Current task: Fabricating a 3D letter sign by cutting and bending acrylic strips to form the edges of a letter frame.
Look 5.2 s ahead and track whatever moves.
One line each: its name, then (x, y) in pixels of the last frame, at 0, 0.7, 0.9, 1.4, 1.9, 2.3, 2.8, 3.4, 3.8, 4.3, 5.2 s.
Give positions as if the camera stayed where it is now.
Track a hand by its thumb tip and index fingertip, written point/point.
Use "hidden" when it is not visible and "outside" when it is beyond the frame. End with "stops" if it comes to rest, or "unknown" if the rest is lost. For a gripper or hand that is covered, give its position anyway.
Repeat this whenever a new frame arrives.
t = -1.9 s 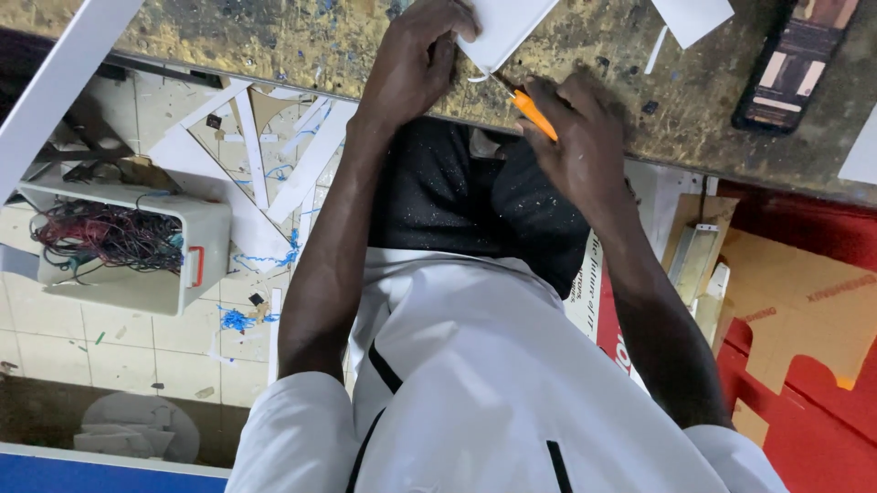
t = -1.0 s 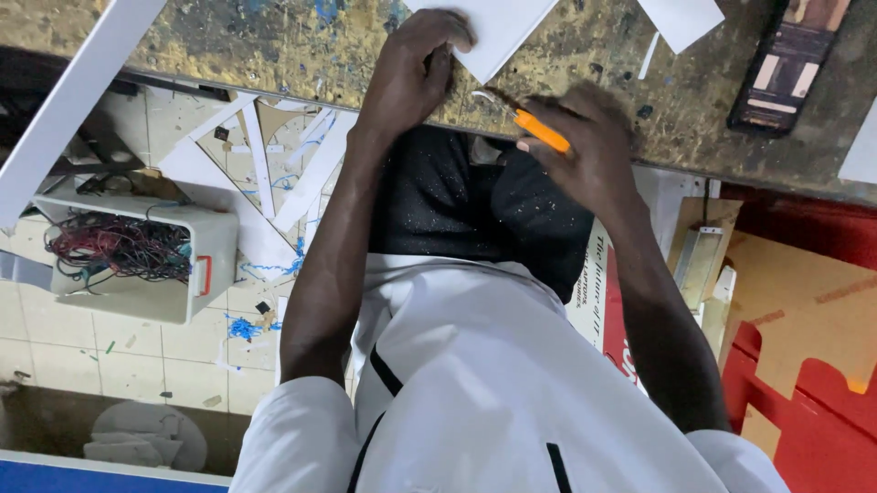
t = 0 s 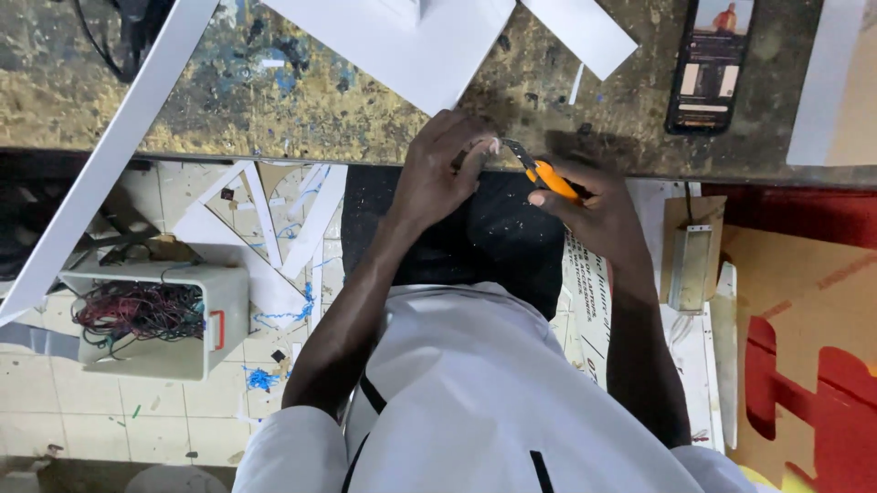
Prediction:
orange utility knife: (550, 177) (666, 177) (642, 174) (642, 92) (710, 166) (800, 156) (621, 45) (633, 79) stops
white acrylic letter N frame with long edge strip: (397, 41) (397, 41) (397, 41) (397, 41) (397, 41) (397, 41) outside outside outside outside outside
short white acrylic strip: (578, 27) (578, 27) (578, 27) outside (679, 35) (826, 12) (778, 24) stops
black corded hair straightener: (134, 27) (134, 27) (134, 27) (134, 27) (134, 27) (134, 27) (134, 27) (134, 27) outside outside outside
thin white acrylic sliver: (577, 82) (590, 67) (618, 138) hidden hidden hidden hidden hidden hidden hidden hidden
curled white acrylic shaving: (499, 141) (528, 150) (536, 153) (555, 158) stops
left hand: (488, 140)/(496, 122) (604, 134)/(614, 106) (622, 161)/(638, 127) (571, 90)/(606, 30) (571, 111)/(590, 77) (563, 123)/(580, 95) (464, 121)/(481, 100) (289, 52)/(294, 36) outside outside (364, 46)/outside
right hand: (539, 200)/(546, 163) (676, 165)/(676, 153) (654, 160)/(653, 151) (624, 83)/(670, 51) (698, 149)/(737, 144) (797, 140)/outside (619, 64)/(698, 3) (412, 91)/(409, 68) outside (378, 52)/outside (396, 29)/outside

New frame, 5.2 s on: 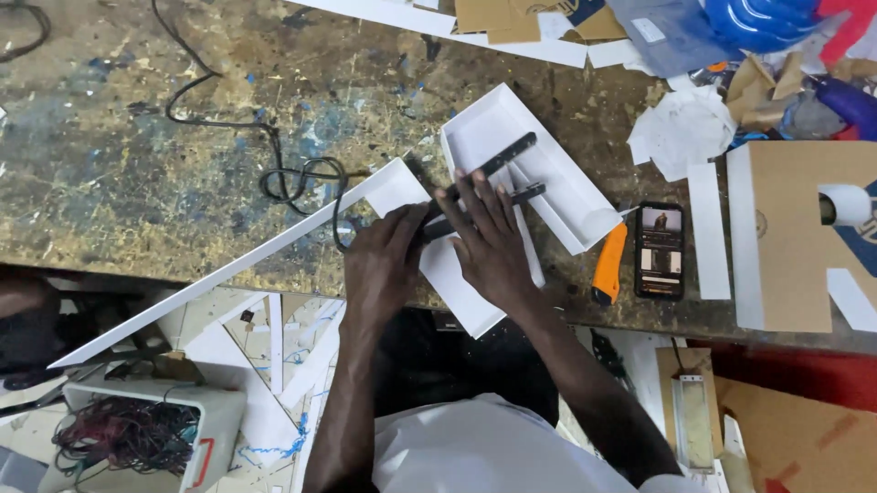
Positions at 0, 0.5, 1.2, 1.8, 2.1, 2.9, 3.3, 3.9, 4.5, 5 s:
white acrylic letter N frame with long edge strip: (500, 205) (500, 205) (500, 205) (500, 205) (500, 205) (478, 214) (489, 206) (453, 176) (411, 145) (402, 173)
black corded hair straightener: (466, 199) (454, 137) (477, 175) (446, 195) (442, 227) (478, 200) (509, 196) (523, 208) (449, 220) (397, 275)
small translucent glue bottle: (598, 223) (598, 223) (598, 223) (598, 223) (598, 223) (599, 224) (603, 224) (538, 155) (461, 73) hidden
left hand: (425, 239)/(427, 206) (338, 221)/(328, 222) (411, 212)/(411, 192) (391, 174)/(375, 127) (394, 158)/(396, 90) (355, 205)/(355, 189) (431, 233)/(440, 212) (416, 213)/(411, 200) (315, 257)/(292, 255) (312, 313)/(304, 305)
right hand: (448, 232)/(436, 193) (441, 174)/(458, 116) (469, 191)/(458, 131) (430, 236)/(426, 171) (437, 274)/(418, 209) (454, 201)/(457, 141) (492, 187)/(493, 134) (506, 208)/(511, 146) (431, 261)/(425, 195) (367, 335)/(362, 270)

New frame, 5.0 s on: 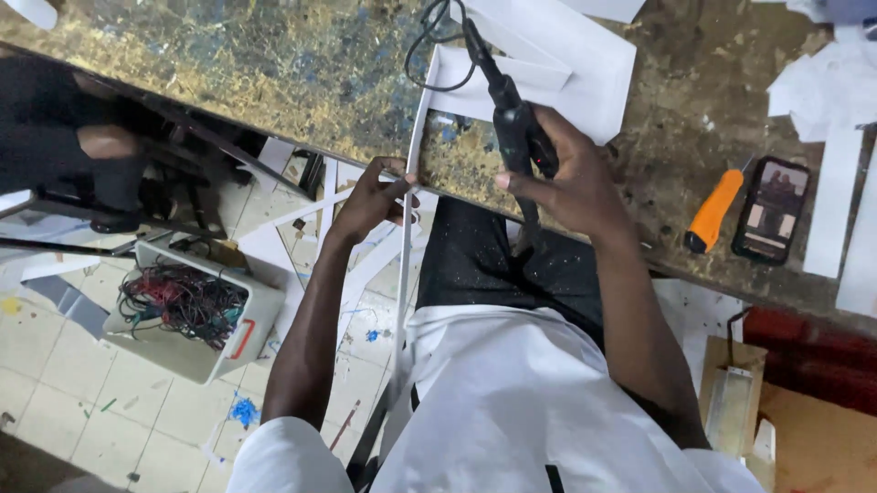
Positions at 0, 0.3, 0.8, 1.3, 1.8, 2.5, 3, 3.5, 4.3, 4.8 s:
white acrylic letter N frame with long edge strip: (541, 48) (550, 33) (533, 22) (557, 27) (589, 34) (560, 29) (497, 59) (491, 57) (400, 48) (399, 50)
black corded hair straightener: (518, 144) (552, 141) (591, 97) (564, 109) (562, 119) (595, 100) (579, 87) outside (611, 48) (628, 64)
small translucent glue bottle: hidden hidden hidden hidden hidden outside (434, 20) (430, 6) (328, 19) (327, 20)
left hand: (414, 178)/(405, 172) (427, 110)/(421, 133) (419, 83)/(414, 100) (503, 156)/(492, 173) (515, 190)/(526, 170) (531, 176)/(522, 166) (567, 173)/(576, 151) (529, 161)/(528, 154) (474, 138)/(468, 143) (496, 145)/(490, 140)
right hand: (495, 176)/(505, 111) (530, 172)/(546, 94) (566, 122)/(581, 51) (545, 144)/(557, 66) (562, 163)/(576, 100) (604, 147)/(617, 72) (579, 109)/(574, 51) (651, 19)/outside (587, 87)/(597, 30) (589, 78)/(601, 43)

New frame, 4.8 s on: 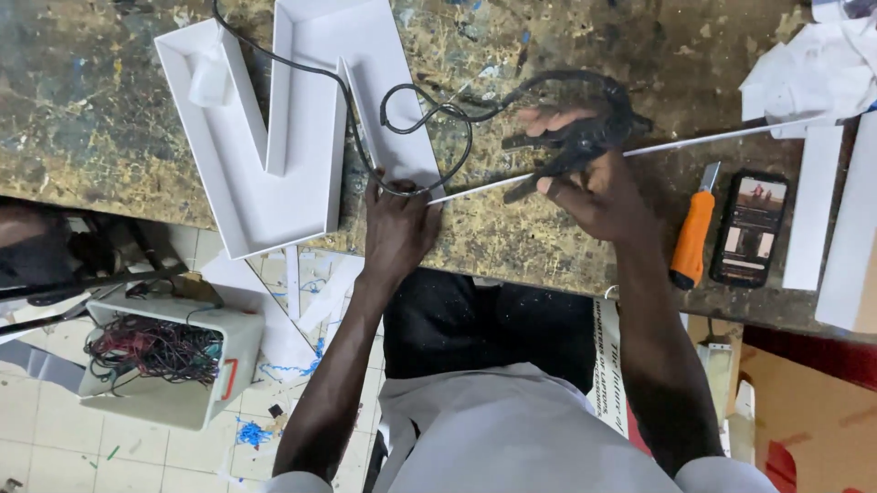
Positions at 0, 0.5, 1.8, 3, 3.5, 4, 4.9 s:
black corded hair straightener: (575, 147) (542, 155) (500, 161) (483, 207) (487, 216) (488, 225) (463, 206)
left hand: (441, 205)/(433, 200) (439, 198)/(427, 178) (425, 221)/(435, 169) (428, 215)/(440, 177) (427, 208)/(439, 181) (428, 197)/(439, 172) (449, 216)/(443, 190)
right hand: (531, 166)/(541, 118) (502, 195)/(511, 140) (457, 201)/(460, 143) (456, 249)/(459, 187) (454, 260)/(456, 196) (446, 252)/(436, 217) (441, 255)/(446, 175)

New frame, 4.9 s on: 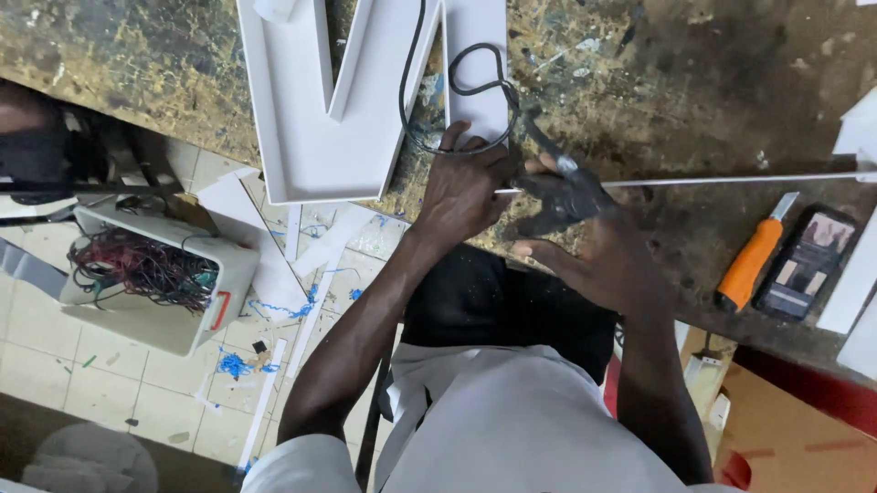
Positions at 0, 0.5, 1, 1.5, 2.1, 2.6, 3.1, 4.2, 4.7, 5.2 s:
white acrylic letter N frame with long edge strip: (373, 75) (378, 77) (377, 86) (377, 79) (379, 109) (381, 112) (379, 108) stops
black corded hair straightener: (559, 199) (561, 218) (559, 213) (558, 211) (563, 213) (567, 218) (567, 216) (561, 219) stops
left hand: (513, 198)/(515, 169) (517, 191)/(504, 175) (505, 192)/(501, 174) (506, 195)/(499, 175) (503, 201)/(497, 189) (510, 201)/(501, 189) (501, 198)/(501, 187) (502, 200)/(499, 186) (504, 195)/(510, 175) (498, 194)/(506, 170)
right hand: (522, 247)/(546, 160) (548, 283)/(602, 194) (542, 245)/(583, 167) (549, 235)/(587, 169) (557, 258)/(566, 172) (559, 252)/(587, 167) (556, 254)/(585, 171) (556, 264)/(576, 168) (555, 261)/(557, 188) (555, 265)/(558, 184)

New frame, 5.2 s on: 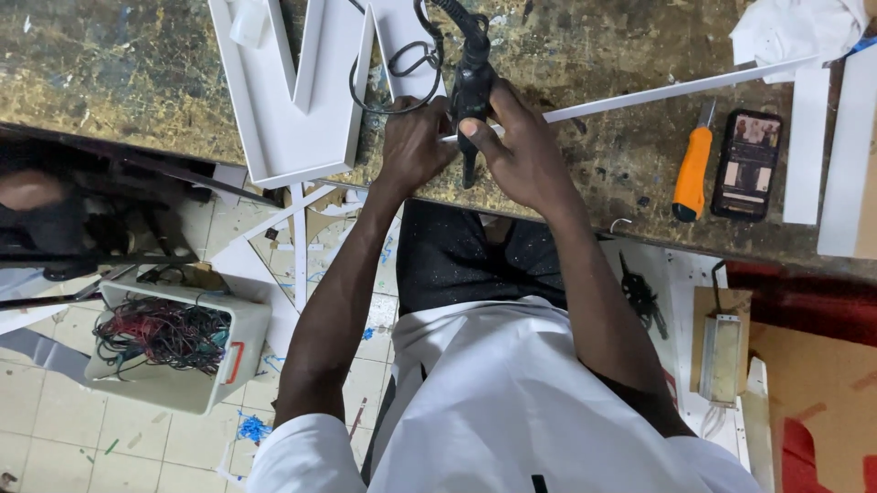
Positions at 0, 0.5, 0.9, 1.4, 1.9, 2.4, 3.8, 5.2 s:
white acrylic letter N frame with long edge strip: (330, 78) (329, 78) (328, 77) (328, 78) (329, 79) (329, 87) (362, 17) (414, 32)
black corded hair straightener: (471, 103) (471, 103) (471, 103) (472, 103) (473, 103) (472, 98) hidden outside
small translucent glue bottle: (249, 23) (249, 23) (249, 23) (249, 23) (249, 23) hidden outside outside
left hand: (448, 144)/(449, 121) (450, 141)/(449, 122) (450, 143)/(448, 128) (452, 141)/(448, 127) (449, 143)/(449, 124) (452, 142)/(458, 112) (355, 126)/(384, 72) (345, 154)/(339, 113)
right hand: (467, 122)/(468, 79) (466, 124)/(470, 81) (468, 124)/(468, 85) (466, 126)/(469, 88) (467, 125)/(470, 78) (466, 124)/(469, 102) unknown

